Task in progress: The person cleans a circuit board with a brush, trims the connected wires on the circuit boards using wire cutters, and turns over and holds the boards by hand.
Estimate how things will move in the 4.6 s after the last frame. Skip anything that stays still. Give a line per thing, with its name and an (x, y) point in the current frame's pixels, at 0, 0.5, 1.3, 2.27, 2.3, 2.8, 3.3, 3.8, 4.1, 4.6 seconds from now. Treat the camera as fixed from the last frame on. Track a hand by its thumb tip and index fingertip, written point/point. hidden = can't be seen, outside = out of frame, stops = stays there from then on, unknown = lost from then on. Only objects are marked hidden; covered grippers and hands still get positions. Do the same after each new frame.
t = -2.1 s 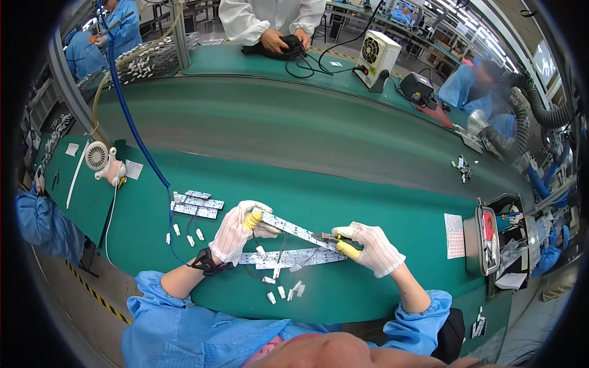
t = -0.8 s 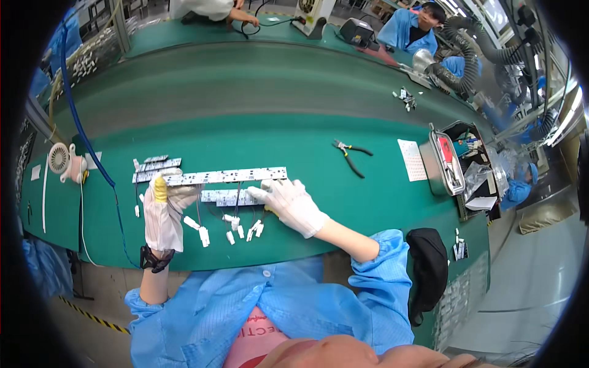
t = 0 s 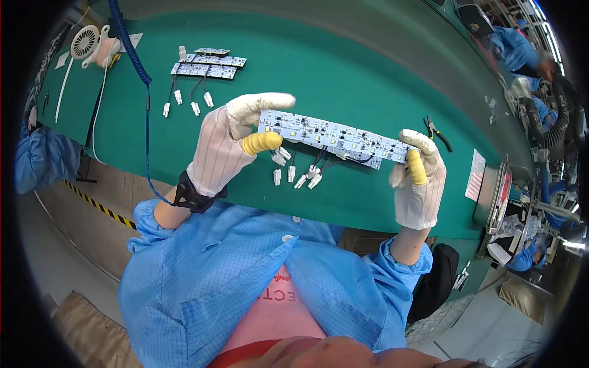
black and yellow wire cutters: (434, 132) (434, 132) (430, 133) (364, 137) (363, 138) (354, 146) (437, 131) (438, 149) stops
left hand: (279, 141)/(280, 97) (283, 129)/(273, 107) (288, 121)/(288, 111) (295, 139)/(293, 113) (295, 139)/(293, 114) (291, 142)/(289, 121) (287, 121)/(285, 109) (278, 117)/(285, 100) (281, 130)/(289, 99) (277, 137)/(280, 108)
right hand: (413, 149)/(405, 134) (421, 146)/(401, 135) (425, 143)/(434, 129) (359, 155)/(375, 129) (358, 157)/(374, 129) (352, 165)/(365, 134) (431, 139)/(441, 133) (425, 155)/(403, 136) (413, 155)/(406, 135) (403, 154)/(393, 140)

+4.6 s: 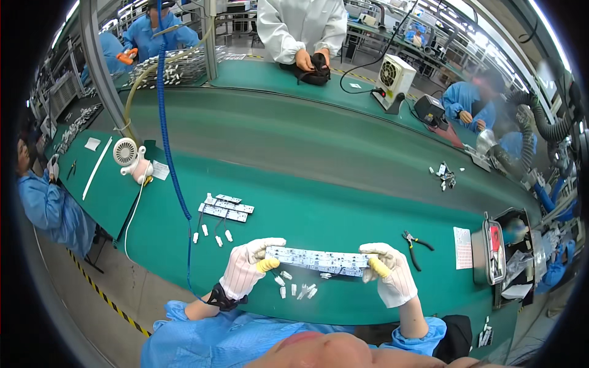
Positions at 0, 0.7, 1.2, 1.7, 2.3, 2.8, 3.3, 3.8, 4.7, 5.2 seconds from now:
long white LED circuit board with wires: (320, 258) (318, 256) (318, 257) (316, 260) (316, 261) (316, 262) (306, 252) (313, 237) (321, 230) (317, 237)
bunch of small circuit boards with white connectors: (445, 176) (445, 176) (445, 176) (445, 176) (445, 176) (445, 176) (445, 176) (445, 176) (417, 168) (405, 170)
left hand: (280, 260)/(280, 241) (275, 253)/(274, 237) (274, 254)/(275, 241) (273, 256)/(274, 241) (273, 255)/(276, 242) (271, 256)/(274, 244) (254, 242)/(259, 232) (259, 225)/(260, 216) (277, 221)/(275, 217) (267, 229)/(268, 222)
right hand: (371, 257)/(363, 250) (371, 257)/(360, 251) (369, 261)/(359, 255) (372, 262)/(359, 256) (372, 265)/(360, 258) (372, 267)/(359, 259) (392, 221)/(394, 206) (427, 170)/(445, 168) (407, 163)/(417, 159) (392, 164)/(393, 163)

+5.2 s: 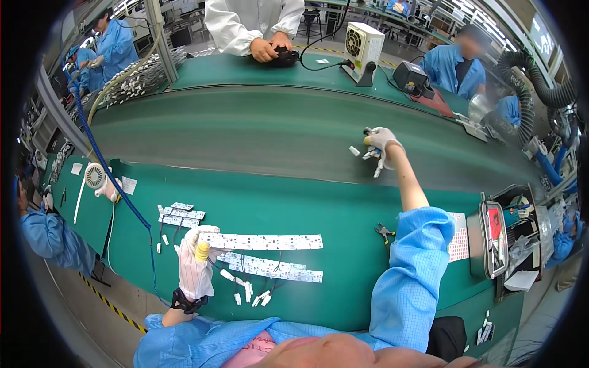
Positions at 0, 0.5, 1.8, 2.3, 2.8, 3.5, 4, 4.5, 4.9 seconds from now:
long white LED circuit board with wires: (260, 242) (244, 255) (215, 283) (227, 288) (232, 277) (239, 262) (240, 264) (235, 270) (232, 271)
bunch of small circuit boards with white connectors: (374, 151) (274, 215) (283, 211) stops
left hand: (201, 240)/(209, 229) (183, 255)/(196, 240) (176, 275)/(187, 261) (173, 281)/(185, 264) (176, 266)/(189, 253) (174, 258)/(188, 241) (177, 259)/(192, 242) (180, 265)/(197, 247) (178, 263)/(195, 246)
right hand: (366, 142)/(369, 140) (284, 217)/(269, 195) unknown

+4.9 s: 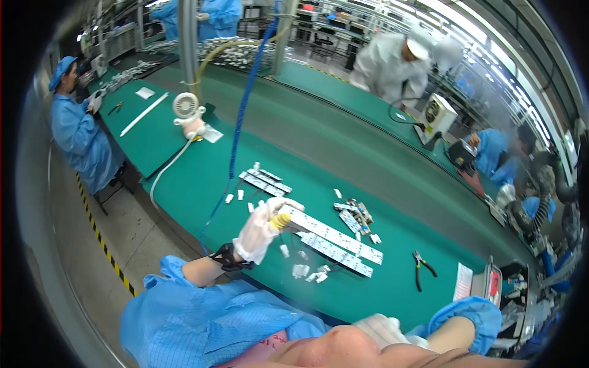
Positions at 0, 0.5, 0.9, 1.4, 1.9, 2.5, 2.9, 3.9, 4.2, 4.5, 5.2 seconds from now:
long white LED circuit board with wires: (333, 236) (335, 238) (335, 228) (361, 197) (358, 215) stops
left hand: (291, 212)/(298, 208) (293, 217)/(297, 210) (293, 204)/(298, 196) (314, 171)/(324, 172) (329, 202)/(328, 194) (325, 196)/(322, 199) (325, 196)/(321, 200) (322, 203)/(321, 190) (318, 204)/(318, 187) (322, 203)/(322, 188) (326, 203)/(322, 199)
right hand: (332, 359)/(327, 352) (350, 364)/(344, 359) (360, 335)/(357, 330) (407, 220)/(384, 215) (389, 229)/(384, 222) (390, 230)/(383, 224) (392, 232)/(385, 226) (394, 232)/(386, 222) (392, 233)/(388, 222) (393, 233)/(386, 224) (401, 231)/(393, 225)

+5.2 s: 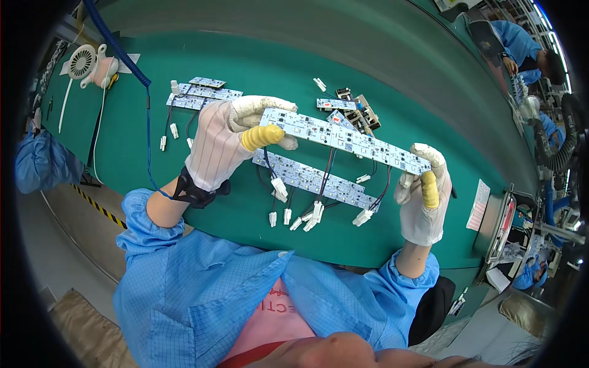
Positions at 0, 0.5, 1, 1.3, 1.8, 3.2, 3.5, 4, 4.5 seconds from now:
long white LED circuit board with wires: (349, 140) (357, 147) (356, 147) (357, 148) (359, 150) (357, 151) stops
left hand: (289, 133)/(287, 109) (295, 152)/(300, 111) (294, 154)/(295, 113) (290, 151)/(290, 110) (293, 164)/(296, 122) (288, 156)/(290, 118) (282, 144)/(286, 109) (273, 124)/(277, 91) (270, 109)/(275, 93)
right hand: (428, 169)/(416, 147) (429, 172)/(426, 149) (429, 173)/(428, 149) (429, 175)/(429, 150) (433, 171)/(428, 149) (434, 177)/(429, 153) (433, 180)/(425, 155) (419, 186)/(418, 162) (429, 188)/(411, 159)

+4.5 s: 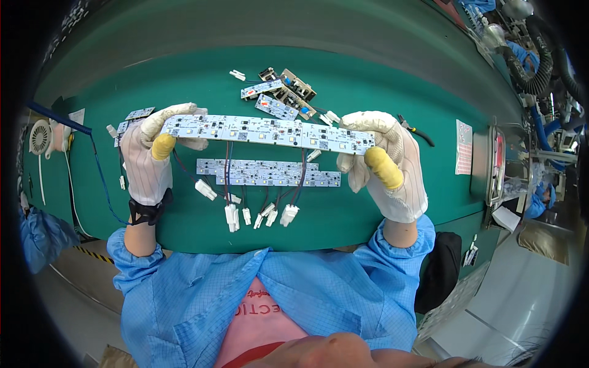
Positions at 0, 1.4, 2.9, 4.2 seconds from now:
left hand: (178, 123)/(187, 103) (192, 153)/(193, 109) (192, 168)/(192, 110) (209, 168)/(197, 119)
right hand: (370, 148)/(347, 120) (365, 128)/(349, 105) (368, 131)/(356, 104) (376, 133)/(362, 105)

